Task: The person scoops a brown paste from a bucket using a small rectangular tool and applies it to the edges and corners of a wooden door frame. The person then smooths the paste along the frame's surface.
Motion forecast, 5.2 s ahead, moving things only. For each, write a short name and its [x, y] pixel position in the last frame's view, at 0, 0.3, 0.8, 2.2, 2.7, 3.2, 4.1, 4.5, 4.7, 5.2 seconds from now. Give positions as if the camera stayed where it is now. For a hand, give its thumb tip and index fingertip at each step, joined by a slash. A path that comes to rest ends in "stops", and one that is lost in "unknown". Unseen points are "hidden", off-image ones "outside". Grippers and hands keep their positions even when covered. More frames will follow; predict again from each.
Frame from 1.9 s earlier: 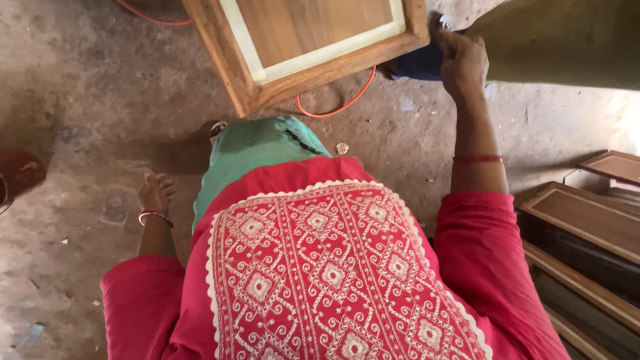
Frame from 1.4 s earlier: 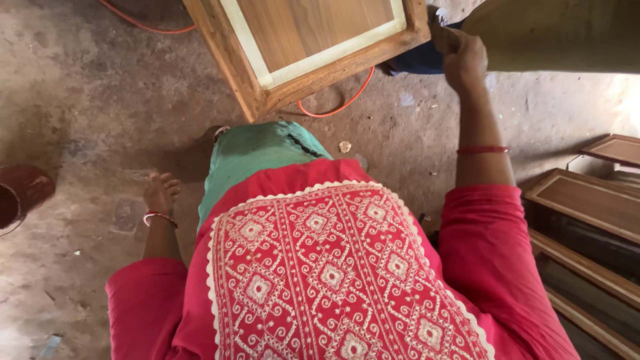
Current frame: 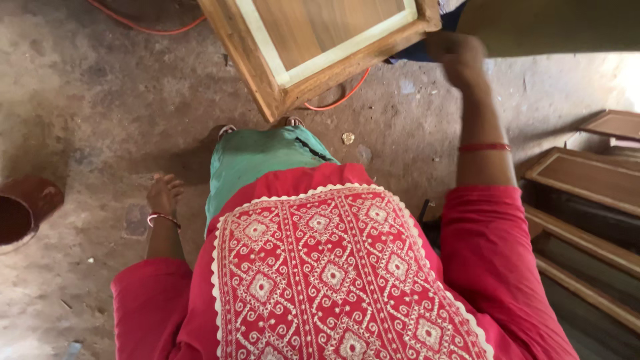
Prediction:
rectangular putty scraper: [436, 42] [427, 18] [450, 12] hidden [438, 12] [359, 63] [366, 56] [369, 55] [377, 68] [328, 87]
left hand: [155, 169]/[173, 172] [154, 172]/[171, 174] [157, 178]/[170, 180] [211, 202]/[219, 200] [208, 201]/[215, 202] [171, 194]/[180, 194] [124, 206]/[135, 205] [124, 211]/[136, 211] [124, 204]/[136, 203] [115, 213]/[127, 212]
right hand: [437, 45]/[432, 37] [428, 41]/[418, 28] [465, 25]/[455, 13] unknown

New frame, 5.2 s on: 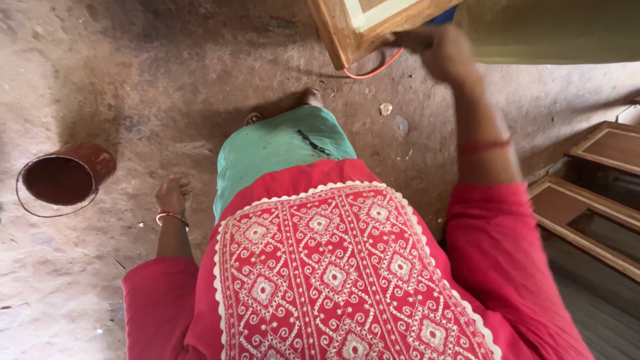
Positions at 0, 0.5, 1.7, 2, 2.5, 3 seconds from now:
rectangular putty scraper: [400, 39] hidden [361, 79] outside outside outside
left hand: [173, 173]/[182, 173] [153, 163]/[156, 162] outside outside outside outside
right hand: [421, 44]/[402, 34] [378, 90]/[369, 69] [373, 83]/[376, 81] outside outside outside

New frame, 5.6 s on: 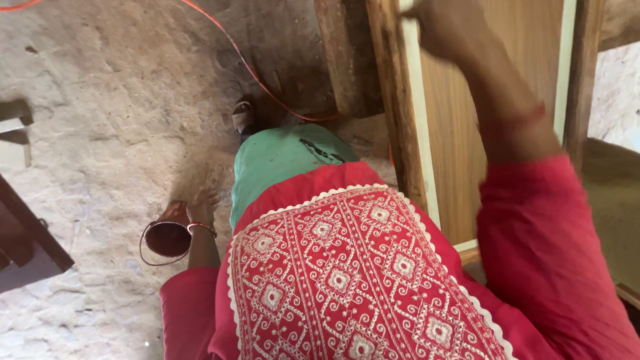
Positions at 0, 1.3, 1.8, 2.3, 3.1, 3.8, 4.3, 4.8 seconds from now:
rectangular putty scraper: hidden [432, 119] [449, 297] [474, 276] [472, 260] [503, 272] [485, 265] [461, 249]
left hand: [202, 186]/[211, 186] [205, 162]/[209, 167] [234, 73]/[235, 81] [262, 118]/[260, 122] [267, 127]/[265, 131] [256, 130]/[255, 134] [250, 136]/[249, 140] [242, 144]/[243, 147]
right hand: [431, 34]/[406, 27] [436, 130]/[439, 133] [445, 297]/[450, 297] [466, 278]/[477, 279] [467, 263]/[484, 260] [498, 287]/[504, 270] [484, 281]/[483, 262] [461, 263]/[456, 242]

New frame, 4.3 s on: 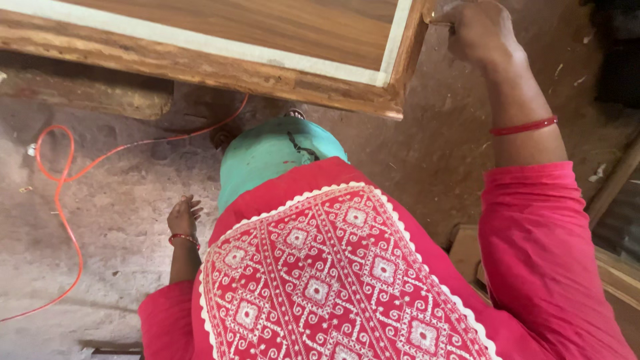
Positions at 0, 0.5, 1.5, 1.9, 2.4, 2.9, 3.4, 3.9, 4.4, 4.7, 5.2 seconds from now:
rectangular putty scraper: [440, 20] [368, 62] [297, 85] [330, 87] [330, 82] [316, 76] [315, 63] [347, 86] [359, 79] [337, 96] [345, 94]
left hand: [184, 195]/[194, 194] [193, 202]/[201, 200] [238, 240]/[243, 237] [308, 239]/[312, 233] [309, 239]/[312, 232] [313, 239]/[315, 233] [318, 242]/[322, 235] [314, 240]/[318, 233] [313, 236]/[317, 230] stops
right hand: [460, 35]/[435, 22] [387, 71]/[354, 64] [308, 80]/[291, 84] [345, 75]/[325, 83] [342, 69]/[332, 81] [332, 63]/[316, 76] [331, 46]/[324, 62] [353, 73]/[343, 85] [375, 64]/[351, 80] [350, 91]/[341, 95] [354, 84]/[346, 94]

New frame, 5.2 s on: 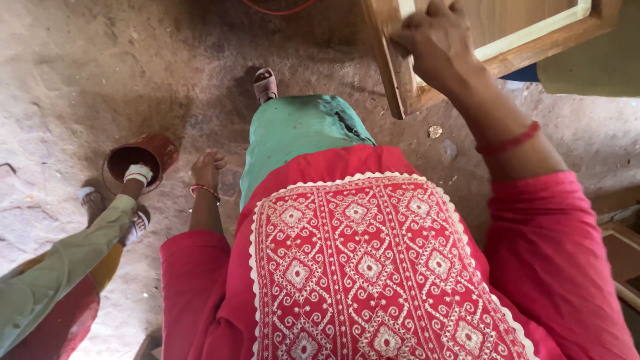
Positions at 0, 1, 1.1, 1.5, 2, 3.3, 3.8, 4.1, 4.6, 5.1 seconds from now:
rectangular putty scraper: [400, 44] [303, 2] outside outside outside outside outside outside outside outside
left hand: [210, 149]/[219, 149] outside/[289, 5] outside outside outside outside outside outside outside outside
right hand: [414, 44]/[399, 46] [341, 29]/outside [334, 16]/outside [327, 3]/outside [362, 9]/[387, 16] outside [327, 15]/[382, 13] [356, 10]/[386, 18] outside outside

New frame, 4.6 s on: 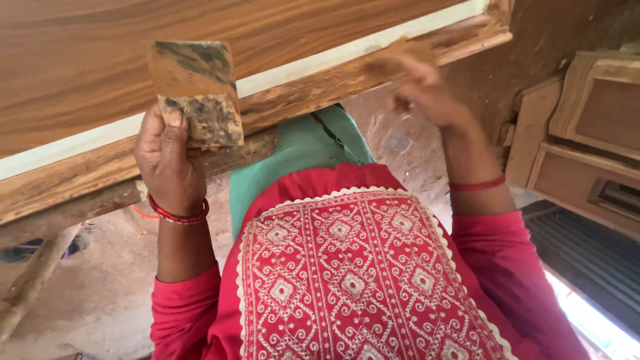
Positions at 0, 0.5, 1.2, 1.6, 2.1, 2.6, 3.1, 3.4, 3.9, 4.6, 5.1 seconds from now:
rectangular putty scraper: [197, 93] [181, 117] [182, 214] [201, 248] [208, 264] [200, 267] [173, 278] [162, 284] [130, 299] [64, 326] [51, 342]
left hand: [173, 115]/[180, 94] [157, 141]/[164, 119] [175, 238]/[174, 218] [201, 268]/[198, 252] [209, 283]/[204, 268] [202, 286]/[198, 273] [174, 296]/[169, 282] [165, 302]/[159, 287] [135, 316]/[130, 303] [69, 341]/[62, 328] [59, 357]/[51, 344]
right hand: [396, 84]/[390, 45] [390, 86]/[384, 46] [301, 134]/[256, 105] [273, 135]/[235, 101] [267, 133]/[236, 86] [290, 116]/[259, 97] [288, 105]/[248, 106] [265, 121]/[244, 116] [152, 148]/[107, 149] [134, 155]/[95, 159] outside

